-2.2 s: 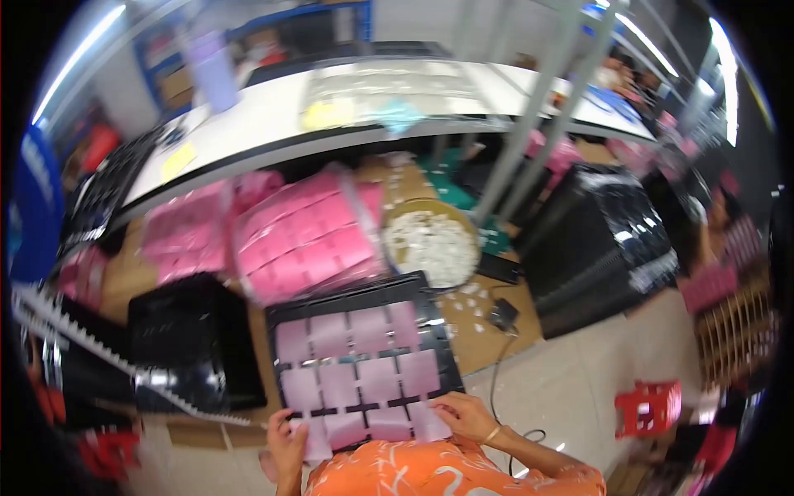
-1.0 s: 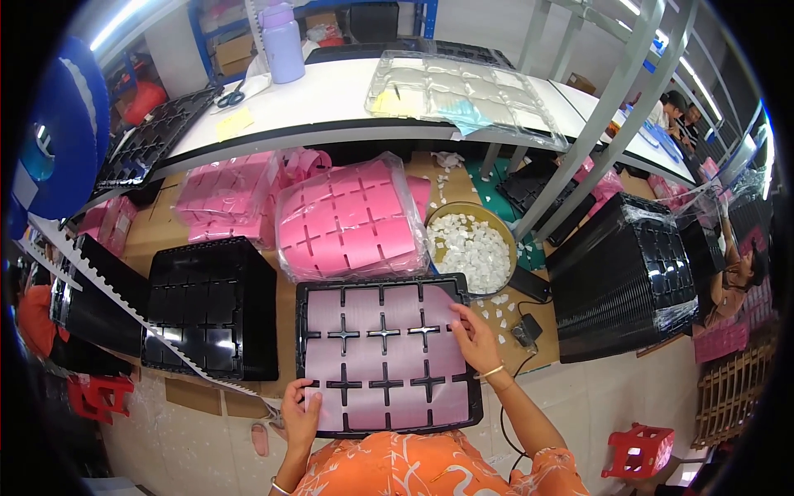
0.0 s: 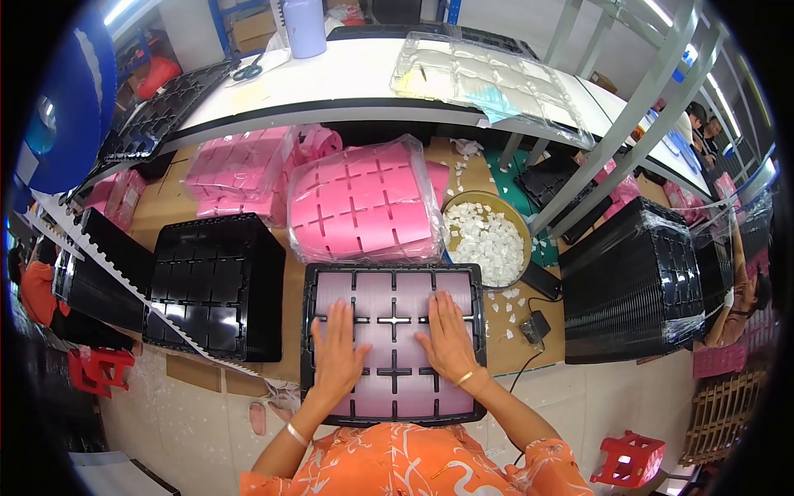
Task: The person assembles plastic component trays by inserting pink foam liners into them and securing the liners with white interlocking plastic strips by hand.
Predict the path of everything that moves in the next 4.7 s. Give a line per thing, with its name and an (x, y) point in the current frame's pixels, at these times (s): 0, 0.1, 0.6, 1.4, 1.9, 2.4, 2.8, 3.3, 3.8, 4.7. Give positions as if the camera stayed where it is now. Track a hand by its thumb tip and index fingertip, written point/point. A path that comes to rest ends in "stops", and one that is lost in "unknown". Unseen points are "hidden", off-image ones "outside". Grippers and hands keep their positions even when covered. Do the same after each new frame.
black plastic tray: (393, 345) (393, 345) (393, 345) (393, 345) (393, 345) (393, 345) (397, 342) (198, 278) (128, 326) (195, 292)
left hand: (369, 346)/(348, 309) (375, 322)/(353, 288) (361, 313)/(331, 280) (368, 425)/(378, 391) (346, 435)/(347, 398) (331, 430)/(331, 406) (357, 431)/(354, 400) (202, 406)/(194, 399) (158, 372)/(152, 369) (218, 341)/(195, 335)
right hand: (420, 335)/(434, 298) (418, 319)/(437, 285) (439, 320)/(450, 283) (421, 425)/(408, 399) (441, 425)/(442, 392) (467, 427)/(463, 402) (486, 426)/(479, 415) (465, 383)/(469, 339) (363, 366)/(349, 360) (329, 390)/(319, 385)

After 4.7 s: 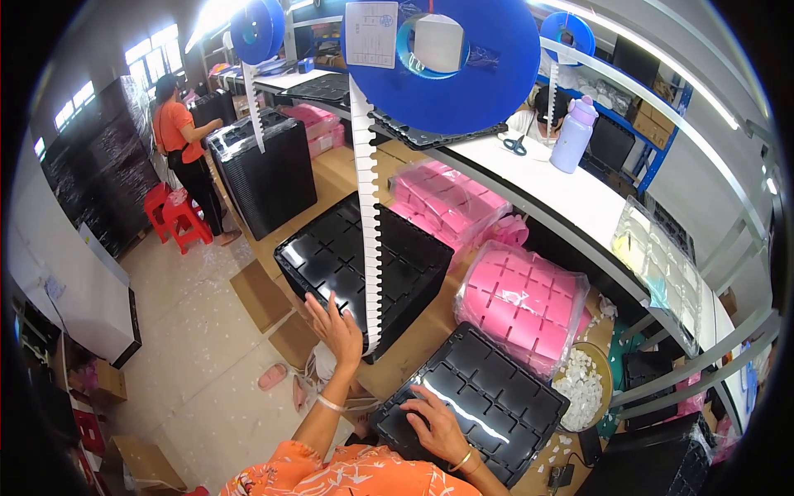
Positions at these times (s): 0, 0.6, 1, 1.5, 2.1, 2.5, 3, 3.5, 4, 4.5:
white notched strip: (370, 217) (355, 233) (317, 248) (347, 242) (385, 227) (382, 226) (334, 248) (360, 266) (396, 264) (352, 273)
left hand: (344, 312)/(330, 293) (360, 379)/(359, 376) (357, 371)/(371, 376) (371, 380)/(374, 380) (346, 411)/(341, 412) (352, 398)/(347, 399) (374, 405)/(373, 398) (364, 404)/(362, 397) (373, 403)/(370, 396) (376, 403)/(373, 396)
right hand: (413, 414)/(408, 406) (408, 399)/(404, 387) (396, 395)/(394, 386) (400, 393)/(403, 390) (473, 340)/(477, 336) (473, 341)/(475, 338) (415, 413)/(419, 412) (405, 424)/(408, 420) stops

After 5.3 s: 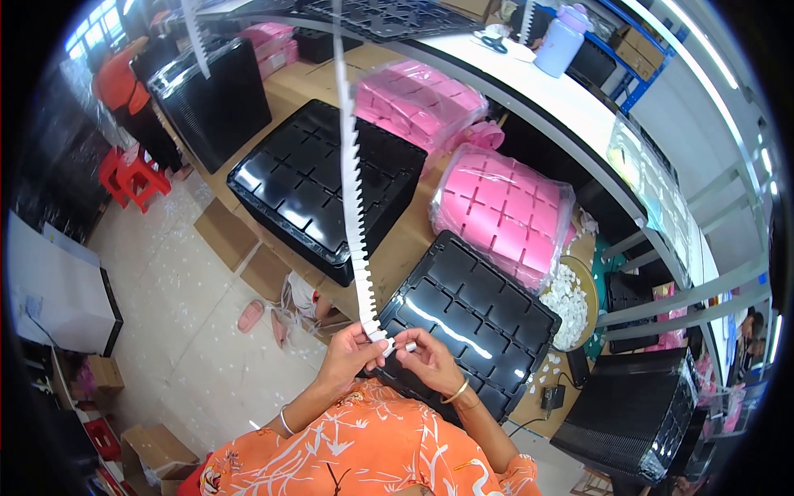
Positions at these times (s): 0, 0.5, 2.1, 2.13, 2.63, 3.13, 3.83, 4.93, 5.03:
white notched strip: (352, 186) (364, 170) (637, 273) (636, 271) (587, 248) (587, 205) (467, 174) (444, 167) (420, 161)
left hand: (385, 344)/(384, 336) (318, 321)/(314, 313) (398, 372)/(398, 360) (398, 371)/(398, 359) (414, 371)/(413, 357) (405, 350)/(404, 352) (342, 327)/(338, 325) (382, 337)/(379, 329) (380, 337)/(378, 330)
right hand: (401, 352)/(397, 340) (470, 384)/(470, 382) (477, 431)/(481, 429) (483, 426)/(487, 424) (438, 391)/(435, 377) (433, 370)/(436, 365) (542, 323)/(541, 324) (416, 346)/(407, 345) (400, 345)/(398, 338)

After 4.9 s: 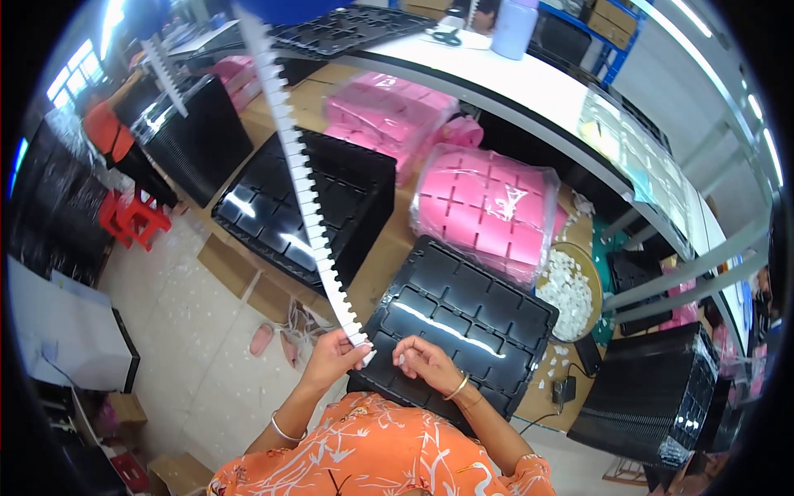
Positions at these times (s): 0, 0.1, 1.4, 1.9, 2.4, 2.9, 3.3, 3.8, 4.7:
pink foam liner: hidden hidden hidden hidden hidden (483, 206) (488, 208) (517, 224) (514, 226)
white notched strip: (304, 192) (288, 191) (253, 170) (242, 145) stops
plastic bag of pink liners: (486, 211) (486, 211) (486, 211) (486, 211) (486, 211) (486, 206) (496, 202) (533, 211) (533, 211)
left hand: (368, 349)/(366, 341) (366, 349)/(364, 342) (333, 340)/(328, 339) (303, 329)/(286, 318) (385, 274)/(388, 269) (424, 219)/(424, 210) (441, 208)/(434, 175) (475, 228)/(487, 194) (516, 236)/(524, 241)
right hand: (403, 354)/(395, 354) (387, 355)/(385, 349) (439, 257)/(441, 254) (434, 261)/(435, 260) (569, 289)/(571, 276) (522, 253)/(527, 244) (520, 255)/(529, 240) (545, 279)/(552, 271) (566, 235)/(565, 235)

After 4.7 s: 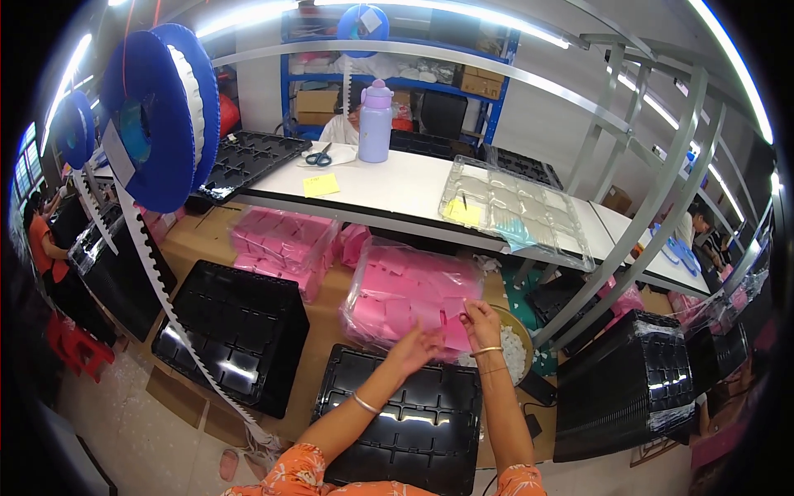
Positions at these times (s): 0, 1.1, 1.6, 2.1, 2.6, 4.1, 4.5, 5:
pink foam liner: (416, 312) (396, 416) (397, 419) stops
left hand: (420, 320)/(432, 321) (325, 442)/(320, 434) (325, 446)/(320, 437) (326, 451)/(320, 442) (324, 445)/(312, 423) (330, 492)/(348, 472) (322, 486)/(331, 461) (319, 485)/(329, 468)
right hand: (467, 302)/(467, 302) (457, 469)/(457, 464) (460, 473)/(459, 468) (462, 474)/(462, 469) (461, 468)/(462, 458) outside/(437, 490) outside/(450, 482) outside/(452, 487)

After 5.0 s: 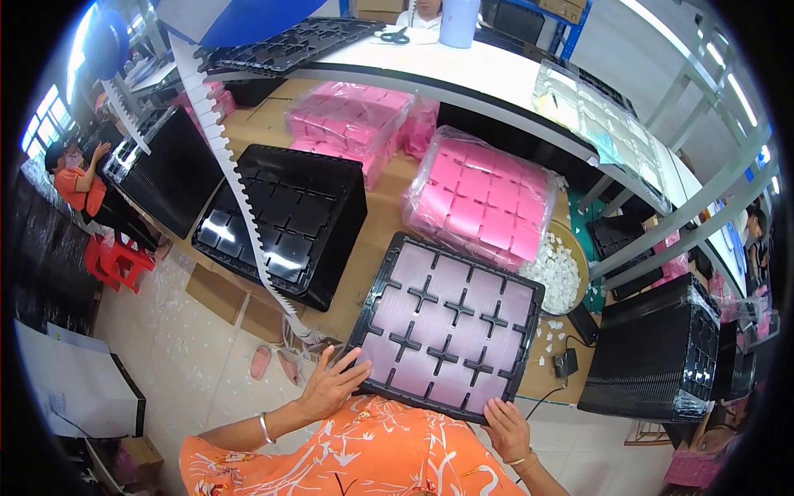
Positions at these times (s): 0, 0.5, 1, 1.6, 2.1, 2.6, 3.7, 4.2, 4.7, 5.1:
black plastic tray: (447, 327) (448, 332) (331, 227) (215, 224) (274, 217) stops
white notched strip: (236, 186) (236, 186) (236, 186) (236, 186) (236, 186) (236, 186) (259, 200) (255, 199) (316, 171) (297, 181)
left hand: (353, 389)/(368, 371) (367, 394)/(379, 366) (239, 332)/(232, 324) (203, 282)/(205, 283) (282, 274)/(266, 280) (289, 280)/(273, 286) (336, 341)/(343, 344) (319, 354)/(319, 357) (324, 371)/(319, 371) (338, 360)/(333, 353)
right hand: (486, 427)/(486, 411) (504, 433)/(503, 419) (535, 357)/(560, 323) (402, 270)/(392, 254) (328, 249)/(321, 225) (333, 238)/(326, 217) (360, 353)/(362, 348) (409, 268)/(412, 265) (418, 253)/(419, 249) (415, 251)/(416, 248)

